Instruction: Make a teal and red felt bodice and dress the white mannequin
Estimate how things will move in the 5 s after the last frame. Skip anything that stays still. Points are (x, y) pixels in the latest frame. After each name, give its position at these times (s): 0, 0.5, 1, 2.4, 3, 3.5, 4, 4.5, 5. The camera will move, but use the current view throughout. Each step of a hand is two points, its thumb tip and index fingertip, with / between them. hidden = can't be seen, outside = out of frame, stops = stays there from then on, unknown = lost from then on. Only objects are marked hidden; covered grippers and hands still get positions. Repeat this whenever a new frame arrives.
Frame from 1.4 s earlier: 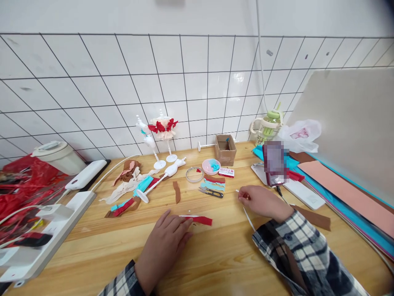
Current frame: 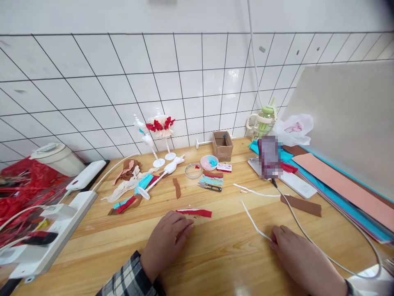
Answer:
bent white tape backing strip: (254, 223) (254, 223) (255, 225) (247, 176) hidden hidden hidden hidden hidden
thin clear tape piece: hidden hidden hidden (254, 221) (254, 221) (254, 221) (253, 217) (234, 214) (204, 223)
left hand: (190, 227)/(195, 225) (191, 229)/(196, 228) (192, 230)/(198, 230) (196, 237)/(202, 236) (194, 235)/(199, 236) (188, 224)/(193, 225) (189, 225)/(194, 228) (188, 215)/(197, 206) (201, 223)/(205, 229)
right hand: (275, 241)/(274, 246) (268, 235)/(275, 245) (259, 218)/(274, 235) (246, 177)/(253, 185) (260, 189)/(269, 186) (256, 214)/(265, 214) (258, 221)/(259, 227) (233, 216)/(237, 219) (206, 227)/(209, 226)

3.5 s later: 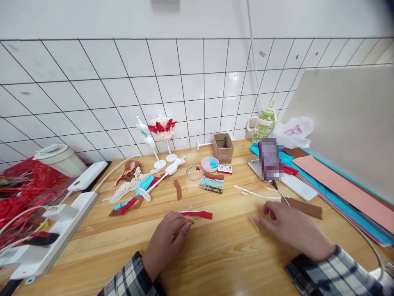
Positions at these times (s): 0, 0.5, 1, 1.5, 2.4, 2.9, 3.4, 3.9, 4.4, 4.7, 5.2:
thin clear tape piece: (255, 224) (254, 219) (235, 216) (205, 225) (207, 227) (205, 223) (198, 222) (201, 207) (239, 183) (240, 182) (236, 180)
left hand: (190, 226)/(194, 227) (190, 227)/(195, 230) (189, 217)/(198, 208) (203, 225)/(206, 231) (208, 232)/(204, 240) (199, 226)/(203, 233) (196, 228)/(198, 235) (184, 212)/(189, 213) (191, 221)/(196, 222) (188, 217)/(195, 208) (189, 220)/(192, 202)
right hand: (257, 216)/(266, 217) (259, 224)/(261, 230) (234, 217)/(238, 221) (207, 228)/(210, 228) (209, 229)/(210, 229) (210, 220)/(210, 219) (199, 227)/(201, 228) (212, 207)/(203, 211) (239, 183)/(240, 184) (241, 181)/(243, 184) (239, 183)/(237, 179)

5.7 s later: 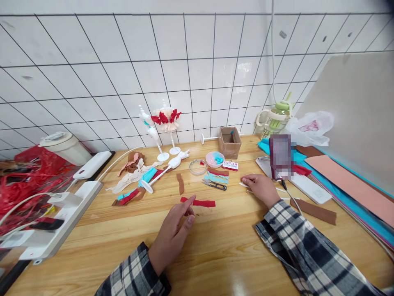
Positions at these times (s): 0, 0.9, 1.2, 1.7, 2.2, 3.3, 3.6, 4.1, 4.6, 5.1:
red felt strip: (199, 203) (199, 203) (199, 203) (200, 203) (203, 205) (208, 210) (205, 210) (204, 208) stops
left hand: (192, 216)/(195, 197) (205, 241)/(206, 203) (206, 242)/(206, 204) (199, 206)/(198, 198) (197, 204)/(200, 205) (204, 220)/(209, 215) (197, 215)/(204, 207) (201, 227)/(203, 209) (202, 229)/(204, 210) (203, 227)/(206, 209)
right hand: (244, 179)/(242, 182) (205, 212)/(201, 215) (206, 215)/(207, 216) (213, 205)/(212, 177) (214, 204)/(205, 184) (217, 200)/(209, 194) (214, 203)/(211, 206) (211, 209)/(211, 211) (210, 206)/(210, 210) (209, 205)/(209, 209)

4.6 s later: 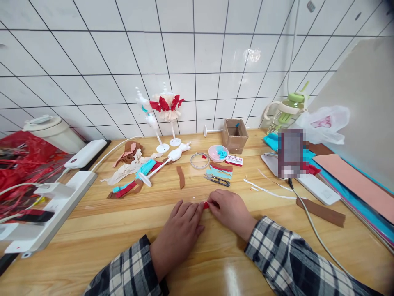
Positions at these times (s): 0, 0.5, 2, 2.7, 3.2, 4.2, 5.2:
red felt strip: (206, 206) (206, 204) (207, 204) (210, 207) (208, 203) (207, 216) (207, 221)
short white tape backing strip: hidden hidden hidden hidden (206, 200) (204, 212) (206, 217)
left hand: (203, 227)/(205, 207) (205, 225)/(208, 206) (205, 223)/(207, 206) (199, 216)/(207, 206) (198, 212)/(197, 202) (201, 226)/(201, 234) (203, 221)/(202, 226)
right hand: (212, 203)/(212, 206) (210, 201)/(211, 205) (209, 199)/(211, 200) (214, 199)/(209, 200) (215, 194)/(211, 186) (224, 206)/(216, 199) (209, 216)/(212, 219)

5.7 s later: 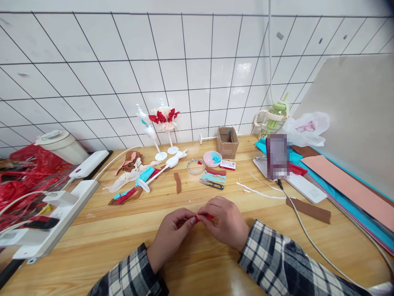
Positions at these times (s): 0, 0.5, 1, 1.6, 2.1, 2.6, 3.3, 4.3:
right hand: (199, 218)/(198, 218) (200, 218)/(195, 218) (201, 214)/(199, 217) (198, 215)/(193, 216) (198, 220)/(190, 221) (197, 216)/(191, 214) (198, 221)/(188, 217) (197, 216)/(198, 218)

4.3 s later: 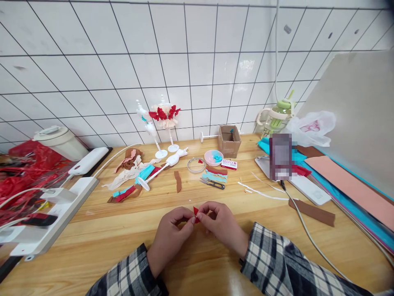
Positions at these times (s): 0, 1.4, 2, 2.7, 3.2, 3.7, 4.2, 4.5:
left hand: (194, 219)/(196, 225) (198, 218)/(201, 219) (196, 218)/(200, 220) (195, 221)/(198, 227) (197, 216)/(201, 218) (197, 218)/(201, 219) stops

